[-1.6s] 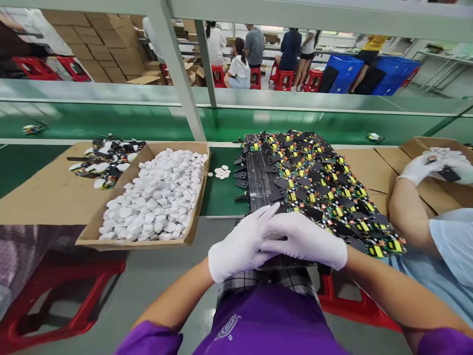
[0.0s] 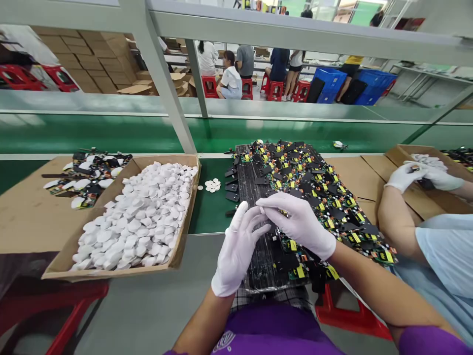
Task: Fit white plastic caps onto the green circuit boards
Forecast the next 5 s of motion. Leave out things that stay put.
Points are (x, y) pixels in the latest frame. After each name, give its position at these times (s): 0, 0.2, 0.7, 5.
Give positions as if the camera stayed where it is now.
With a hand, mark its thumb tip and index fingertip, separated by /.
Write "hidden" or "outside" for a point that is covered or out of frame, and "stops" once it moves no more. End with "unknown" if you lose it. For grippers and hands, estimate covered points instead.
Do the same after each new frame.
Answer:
white rubber finger cot: (259, 207) (268, 211) (277, 232) hidden
left hand: (224, 226)/(244, 204) (229, 233)/(250, 207) (231, 249)/(254, 213) (251, 195)/(243, 186)
right hand: (265, 210)/(257, 207) (273, 220)/(265, 212) (275, 244)/(266, 224) (329, 248)/(321, 236)

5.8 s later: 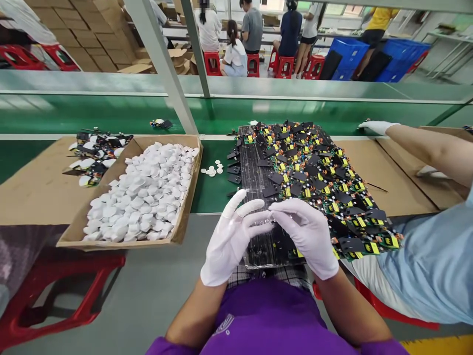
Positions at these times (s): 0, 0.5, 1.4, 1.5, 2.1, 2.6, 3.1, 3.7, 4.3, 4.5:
left hand: (235, 218)/(244, 192) (234, 225)/(241, 195) (231, 260)/(257, 204) (231, 262)/(262, 205) (221, 260)/(265, 213) (220, 178)/(224, 170) (223, 172)/(223, 177) (264, 219)/(263, 221) (266, 224)/(269, 213) (283, 238)/(281, 240)
right hand: (274, 216)/(271, 213) (271, 222)/(268, 218) (263, 239)/(257, 236) (260, 245)/(254, 241) (254, 246)/(245, 241) (263, 221)/(258, 199) (279, 231)/(273, 213) (284, 236)/(287, 199) (289, 250)/(288, 202) (289, 283)/(277, 206)

